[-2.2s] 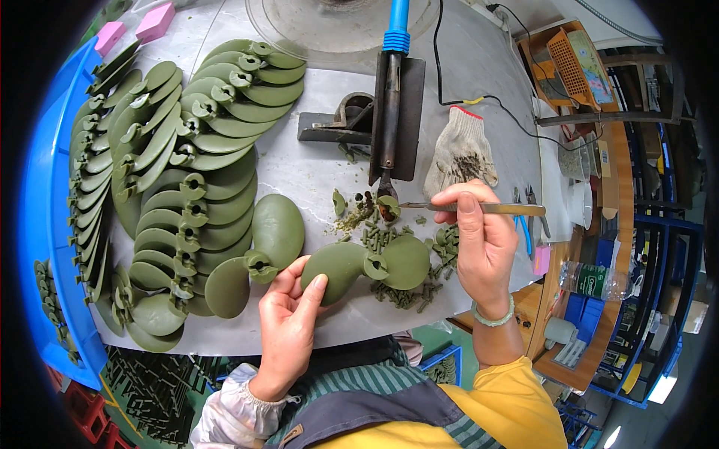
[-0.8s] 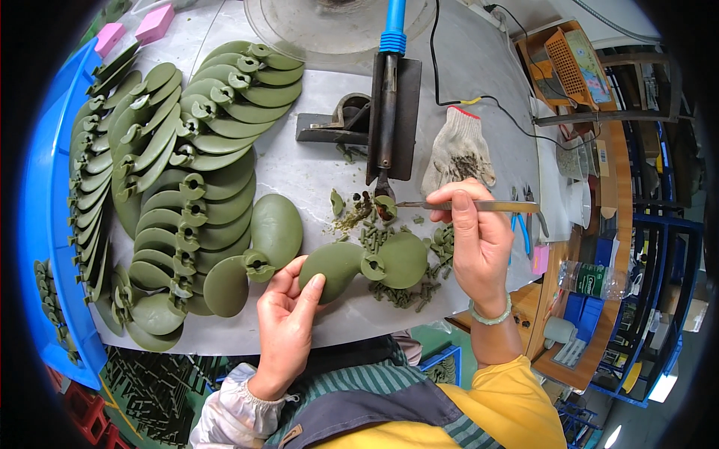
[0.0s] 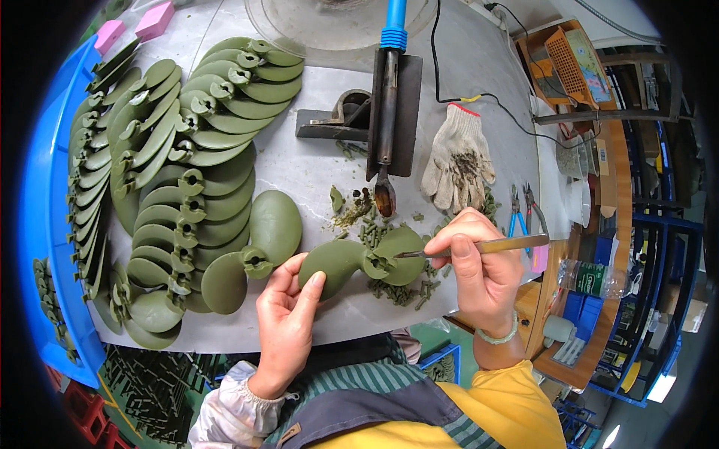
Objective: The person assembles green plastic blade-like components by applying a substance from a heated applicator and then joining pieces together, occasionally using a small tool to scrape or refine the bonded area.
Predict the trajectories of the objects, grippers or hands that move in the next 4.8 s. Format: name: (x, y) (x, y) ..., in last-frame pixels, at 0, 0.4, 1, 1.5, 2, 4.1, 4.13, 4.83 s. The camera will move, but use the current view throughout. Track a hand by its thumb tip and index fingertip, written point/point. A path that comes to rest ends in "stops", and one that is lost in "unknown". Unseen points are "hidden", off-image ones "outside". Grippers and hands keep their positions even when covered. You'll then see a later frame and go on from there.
metal tweezers: (476, 248) (468, 248) (476, 303) (502, 314) (417, 352) (473, 330) (471, 324) (435, 243)
green two-blade plastic propeller: (368, 262) (368, 262) (372, 276) (386, 313) (345, 329) hidden hidden hidden
small green plastic cap: (379, 264) (377, 264) (386, 287) (394, 325) (345, 358) hidden hidden hidden
right hand: (446, 236)/(435, 249) (436, 239)/(430, 250) (432, 306)/(442, 288) (491, 296)/(480, 305) (406, 363)/(409, 348) (444, 308)/(436, 291) (444, 297)/(438, 281) (415, 240)/(430, 233)

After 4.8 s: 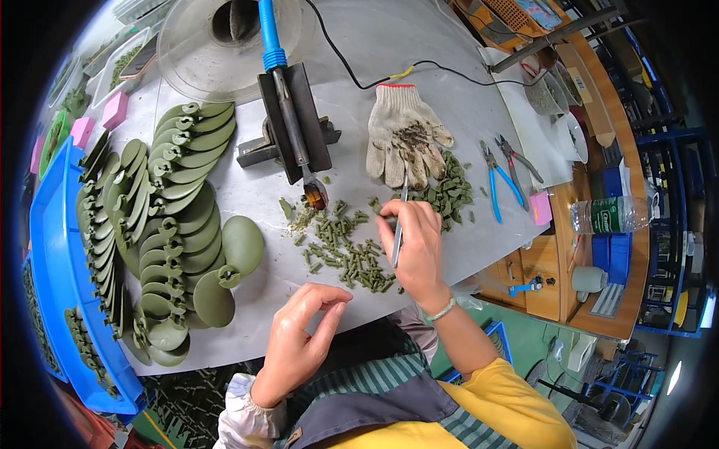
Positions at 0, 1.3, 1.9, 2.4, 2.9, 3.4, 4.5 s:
metal tweezers: (400, 222) (410, 315) (390, 315) (424, 280) (399, 182) (383, 169) hidden
green two-blade plastic propeller: (228, 273) (228, 273) (228, 273) (237, 274) (292, 296) (306, 269) (310, 256)
small green plastic cap: hidden (327, 308) (317, 308) (354, 270) (323, 205) (313, 199) hidden
left hand: (337, 308)/(344, 300) (321, 314)/(324, 296) (317, 317)/(316, 295) (227, 312)/(205, 296) (254, 305)/(248, 281) (271, 279)/(267, 256) (276, 266)/(274, 247)
right hand: (381, 225)/(389, 215) (389, 312)/(374, 305) (368, 314)/(359, 315) (411, 276)/(384, 272) (378, 176)/(371, 187) (356, 167)/(353, 175) unknown

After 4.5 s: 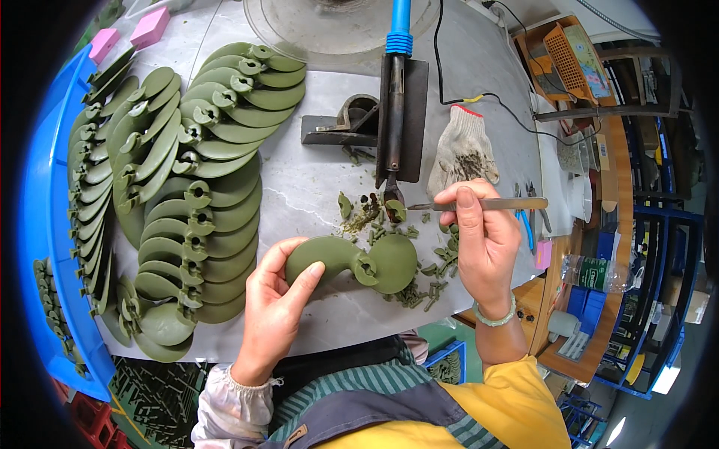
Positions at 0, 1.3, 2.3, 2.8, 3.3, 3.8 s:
metal tweezers: hidden (462, 270) (427, 353) (409, 377) (422, 365) (421, 365)
green two-blade plastic propeller: (358, 263) hidden (315, 324) (320, 339) (333, 340) (330, 339)
small green plastic cap: hidden (365, 268) (322, 353) (324, 372) (348, 376) (347, 373)

